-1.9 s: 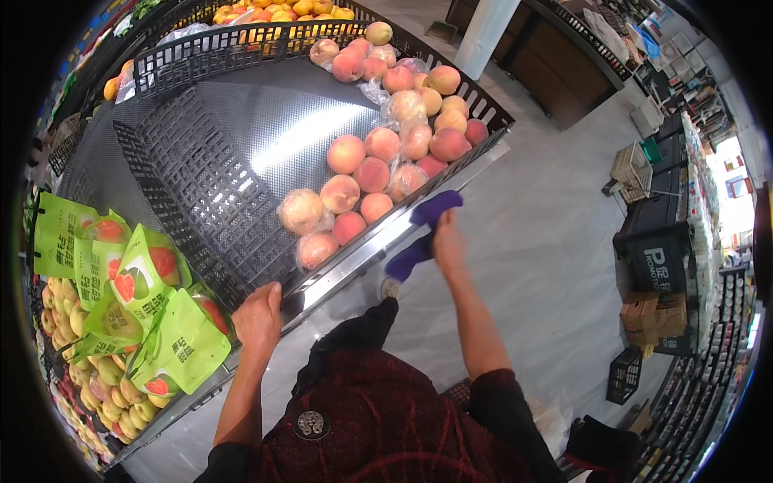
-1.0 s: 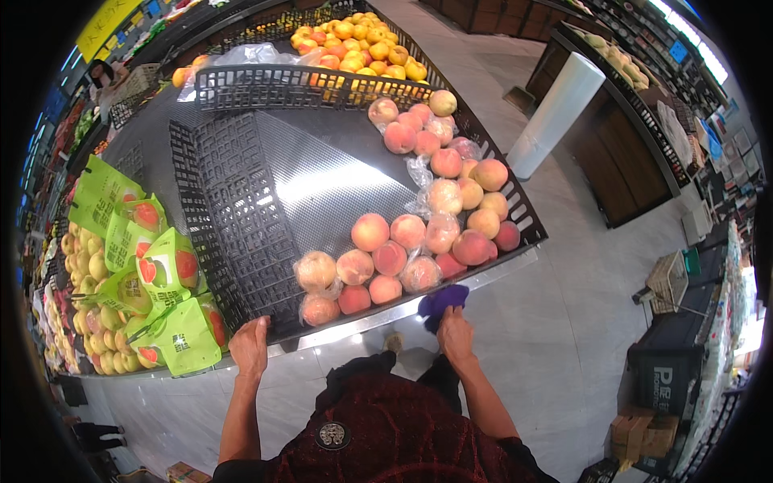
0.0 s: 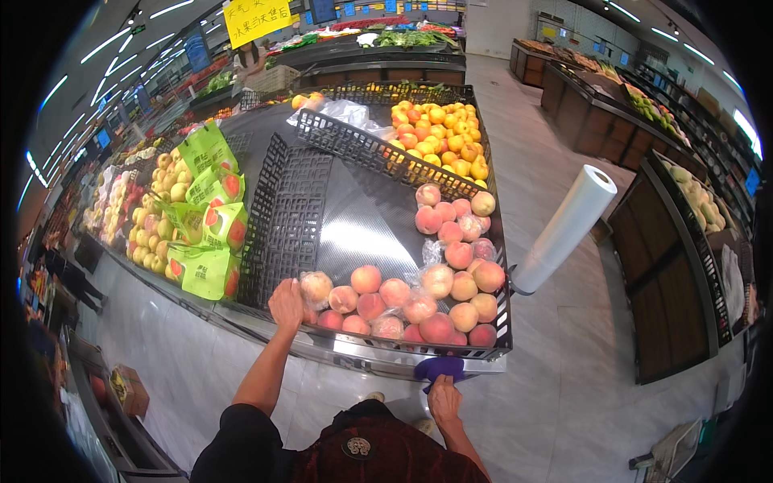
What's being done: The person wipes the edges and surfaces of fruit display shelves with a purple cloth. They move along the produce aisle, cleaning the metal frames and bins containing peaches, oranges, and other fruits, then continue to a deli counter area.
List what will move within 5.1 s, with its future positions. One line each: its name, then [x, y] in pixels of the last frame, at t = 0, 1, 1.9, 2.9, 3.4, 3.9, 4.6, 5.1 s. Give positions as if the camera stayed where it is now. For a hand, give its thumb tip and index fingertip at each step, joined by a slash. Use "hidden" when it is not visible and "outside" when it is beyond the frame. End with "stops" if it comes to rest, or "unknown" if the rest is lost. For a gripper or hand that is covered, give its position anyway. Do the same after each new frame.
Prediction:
purple cloth: [438, 369] [406, 352] [345, 327] [344, 330] [345, 338] [345, 338] [357, 348] [479, 402]
left hand: [294, 282]/[292, 283] [358, 325]/[360, 299] [353, 299]/[351, 278] [360, 309]/[358, 274] [361, 311]/[358, 286] [362, 314]/[357, 288] [369, 328]/[376, 316] [491, 375]/[502, 386]
right hand: [439, 384]/[440, 385] [408, 364]/[407, 355] [381, 276]/[385, 275] [385, 283]/[388, 282] [392, 279]/[396, 279] [372, 272]/[369, 275] [308, 339]/[299, 323] [532, 407]/[528, 395]

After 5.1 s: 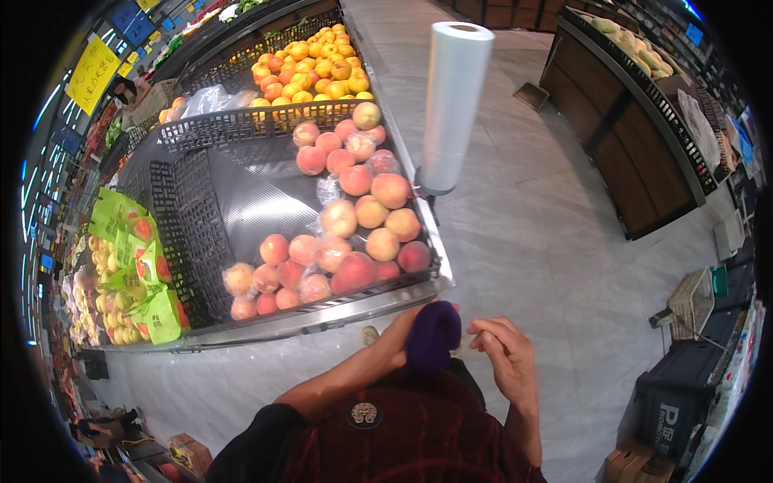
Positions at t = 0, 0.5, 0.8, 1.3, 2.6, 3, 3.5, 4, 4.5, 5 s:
purple cloth: [432, 336] [546, 322] [567, 284] [563, 174] [387, 130] [385, 122] [385, 106] [367, 56] [363, 51] [358, 43]
left hand: [434, 302]/[453, 310] [548, 305]/[554, 303] [557, 264]/[563, 264] [567, 173]/[561, 166] [401, 141]/[391, 123] [399, 132]/[388, 115] [396, 116]/[387, 101] [375, 68]/[369, 57] [371, 57]/[362, 51] [363, 48]/[355, 42]
right hand: [485, 334]/[474, 322] [544, 342]/[558, 311] [581, 290]/[584, 271] [568, 196]/[566, 175] [527, 107]/[518, 107] [510, 88]/[503, 89] [490, 68]/[485, 69] [462, 57]/[457, 59] [441, 43]/[437, 47] [454, 43]/[449, 47]

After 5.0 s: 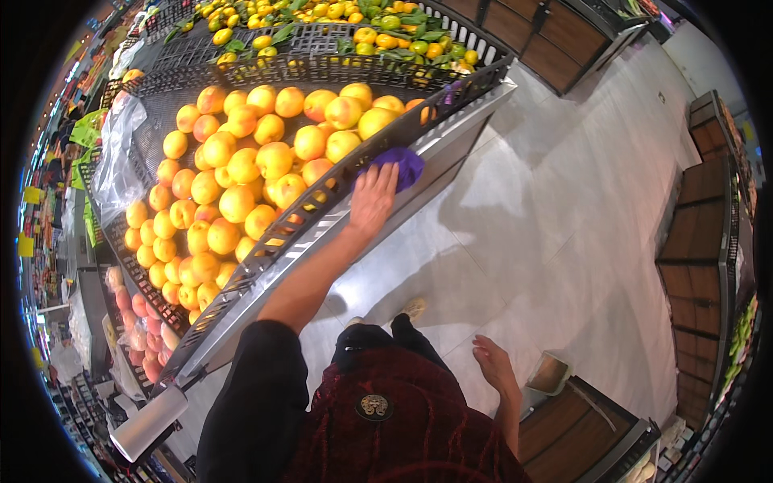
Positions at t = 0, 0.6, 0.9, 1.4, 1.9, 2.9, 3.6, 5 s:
purple cloth: [396, 169] [445, 135] [462, 129] [505, 135] [546, 102] [469, 53] [463, 49] [387, 14]
left hand: [388, 187]/[395, 162] [435, 153]/[443, 130] [452, 149]/[460, 126] [513, 132]/[519, 120] [559, 99]/[557, 103] [478, 55]/[469, 54] [482, 54]/[474, 54] [461, 69]/[457, 67]
right hand: [477, 351]/[478, 337] [497, 318]/[498, 305] [523, 279]/[523, 267] [569, 217]/[566, 211] [551, 116]/[553, 92] [484, 80]/[466, 69] [470, 71]/[457, 68] [403, 33]/[388, 21]

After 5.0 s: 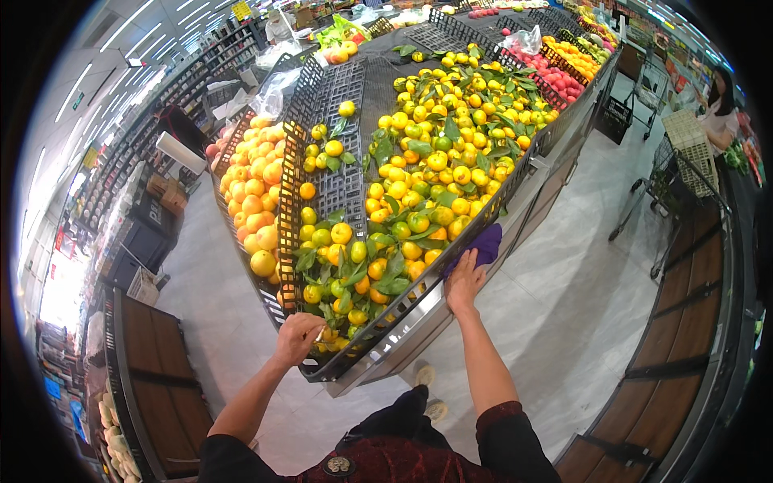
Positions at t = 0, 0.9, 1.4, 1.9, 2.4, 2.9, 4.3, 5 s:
purple cloth: [482, 248] [486, 247] [505, 225] [521, 190] [527, 177] [516, 197] [502, 215] [537, 183]
left hand: [320, 329]/[323, 325] [309, 333]/[311, 325] [413, 303]/[400, 278] [415, 251]/[393, 237] [402, 254]/[379, 244] [400, 254]/[377, 248] [404, 255]/[381, 247] [403, 262]/[380, 253]
right hand: [454, 276]/[468, 253] [461, 278]/[472, 255] [483, 255]/[494, 230] [506, 219]/[512, 197] [521, 189]/[521, 175] [499, 217]/[498, 200] [502, 235]/[494, 227] [533, 175]/[533, 169]

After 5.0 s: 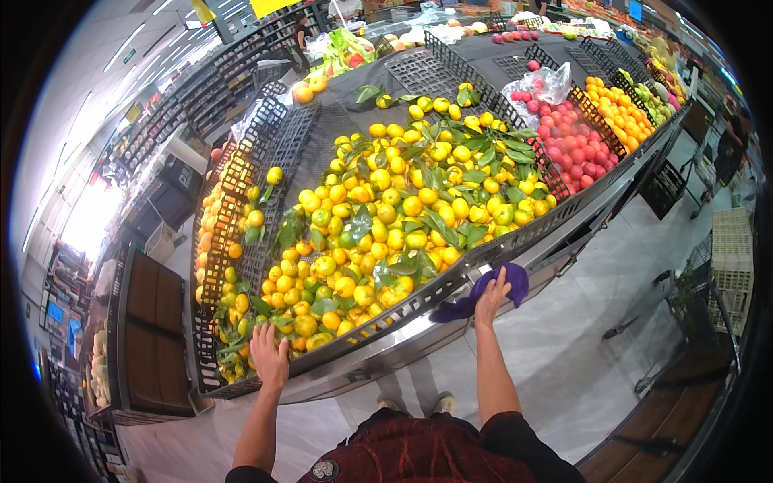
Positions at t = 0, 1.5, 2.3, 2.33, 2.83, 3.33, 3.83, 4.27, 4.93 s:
purple cloth: [498, 287] [570, 241] [557, 248] [553, 252] [425, 331] [404, 337] [280, 386] [298, 380] [226, 421]
left hand: [284, 342]/[270, 327] [280, 339]/[270, 323] [280, 336]/[268, 324] [280, 336]/[269, 324] [285, 338]/[272, 324] [283, 415]/[272, 401] outside outside [221, 421]/[227, 413]
right hand: [493, 277]/[502, 266] [547, 237]/[559, 228] [537, 245]/[549, 235] [531, 249]/[544, 239] [399, 338]/[410, 325] [395, 351]/[390, 336] [283, 394]/[268, 385] [297, 386]/[285, 379] [215, 402]/[204, 393]

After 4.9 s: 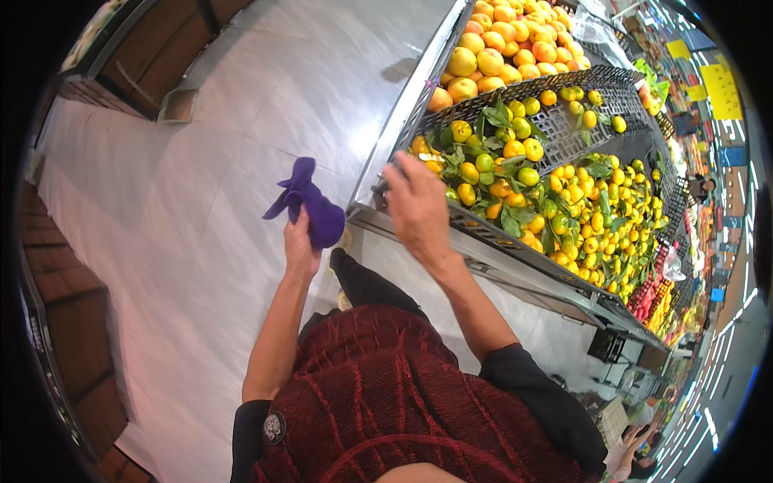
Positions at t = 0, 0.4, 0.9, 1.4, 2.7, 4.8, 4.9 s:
purple cloth: [312, 209] [376, 159] [408, 112] [430, 83] [447, 26] outside outside
left hand: [306, 204]/[319, 196] [379, 171]/[375, 152] [406, 138]/[409, 120] [418, 98]/[423, 91] [446, 45]/[452, 28] outside outside
right hand: [389, 200]/[387, 175] [396, 191]/[409, 162] [410, 159]/[435, 141] [418, 166]/[421, 161] [451, 82]/[450, 80] outside outside

